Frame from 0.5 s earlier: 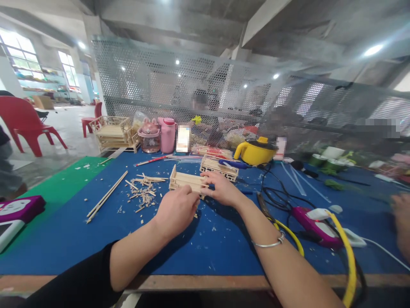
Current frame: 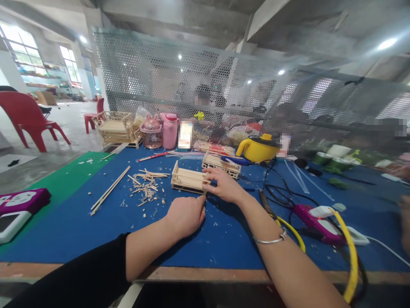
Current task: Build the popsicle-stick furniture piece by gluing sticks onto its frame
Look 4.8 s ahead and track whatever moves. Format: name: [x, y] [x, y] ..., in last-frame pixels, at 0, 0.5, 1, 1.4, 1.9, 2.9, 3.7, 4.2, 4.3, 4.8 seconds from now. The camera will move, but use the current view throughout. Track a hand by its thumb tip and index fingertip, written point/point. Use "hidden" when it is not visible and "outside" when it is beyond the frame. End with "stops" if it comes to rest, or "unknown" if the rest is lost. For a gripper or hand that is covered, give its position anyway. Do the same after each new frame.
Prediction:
left hand: [202, 207]/[204, 200] [201, 204]/[202, 196] [198, 196]/[199, 192] [164, 160]/[167, 167] [196, 198]/[196, 192] [197, 200]/[200, 185] [197, 199]/[199, 186] [178, 168]/[178, 171] [166, 159]/[166, 162] [164, 161]/[169, 157]
right hand: [204, 186]/[203, 186] [211, 190]/[200, 181] [219, 190]/[202, 178] [232, 190]/[217, 184] [208, 186]/[200, 174] [204, 184]/[201, 183] [212, 186]/[200, 168] [220, 180]/[219, 179] [218, 178]/[228, 189] [202, 203]/[198, 201]

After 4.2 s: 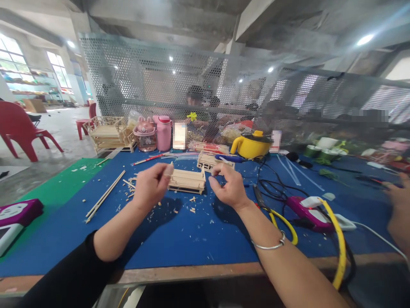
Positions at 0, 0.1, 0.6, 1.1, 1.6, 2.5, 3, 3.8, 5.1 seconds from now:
short wooden stick piece: hidden hidden [193, 200] [195, 200] [198, 201] [199, 193] hidden hidden [205, 181]
left hand: [172, 169]/[172, 172] [159, 161]/[160, 164] [158, 163]/[163, 159] [160, 164]/[165, 158] [185, 182]/[186, 176] [195, 191]/[195, 180] [195, 192]/[195, 179] [196, 195]/[196, 180] [184, 179]/[190, 162]
right hand: [213, 178]/[212, 177] [211, 176]/[221, 186] [198, 202]/[194, 200] [198, 200]/[197, 202] [199, 202]/[200, 202] [205, 193]/[207, 199] [208, 207]/[210, 209] [208, 205]/[213, 201] [208, 184]/[207, 180]

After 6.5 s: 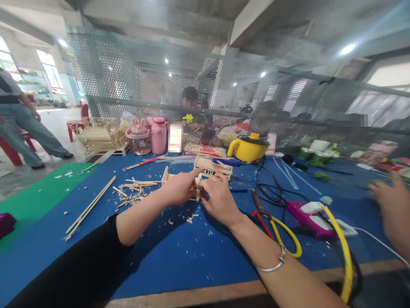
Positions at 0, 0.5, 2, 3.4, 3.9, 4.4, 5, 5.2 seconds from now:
left hand: [192, 191]/[203, 169] [192, 191]/[203, 168] [192, 190]/[202, 166] [194, 189]/[200, 164] [193, 188]/[202, 165] [193, 188]/[201, 163] stops
right hand: [202, 190]/[199, 191] [201, 190]/[198, 191] [202, 189]/[195, 177] [201, 188]/[195, 175] [209, 192]/[198, 170] [202, 188]/[196, 173] stops

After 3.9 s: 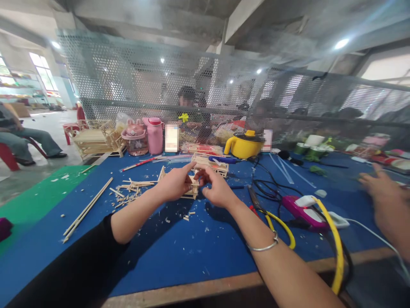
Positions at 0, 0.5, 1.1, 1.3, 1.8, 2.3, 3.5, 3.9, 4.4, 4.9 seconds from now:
right hand: [204, 190]/[194, 169] [197, 186]/[192, 172] [198, 189]/[190, 170] [197, 186]/[189, 171] [196, 187]/[188, 170] [197, 187]/[188, 172] [197, 187]/[190, 175] [198, 188]/[190, 176] [197, 187]/[189, 176] [199, 191]/[189, 174]

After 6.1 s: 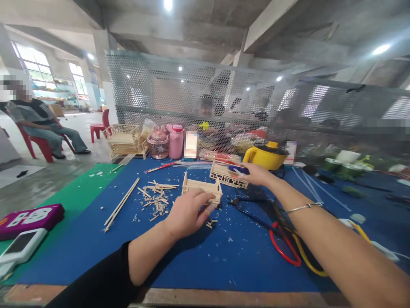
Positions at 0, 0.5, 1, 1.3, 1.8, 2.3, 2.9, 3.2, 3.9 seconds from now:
blue hot glue gun: [240, 169] [246, 184] [257, 207] [267, 229] [254, 226] [247, 217] stops
left hand: [212, 205]/[215, 199] [188, 203]/[181, 170] [189, 199]/[179, 174] [191, 205]/[181, 177] [191, 208]/[184, 176] [193, 205]/[187, 174] stops

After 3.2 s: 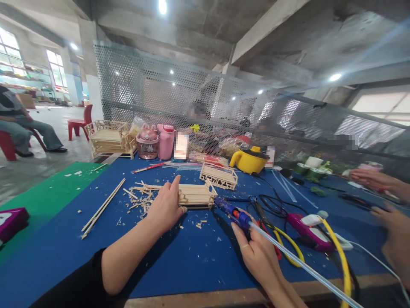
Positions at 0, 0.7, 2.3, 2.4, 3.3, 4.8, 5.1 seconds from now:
blue hot glue gun: [235, 214] [237, 216] hidden hidden [235, 173] stops
left hand: [183, 206]/[179, 175] [183, 206]/[179, 175] [187, 188]/[185, 174] [186, 188]/[185, 175] [199, 202]/[203, 191] [201, 205]/[212, 179] [203, 200]/[214, 174]

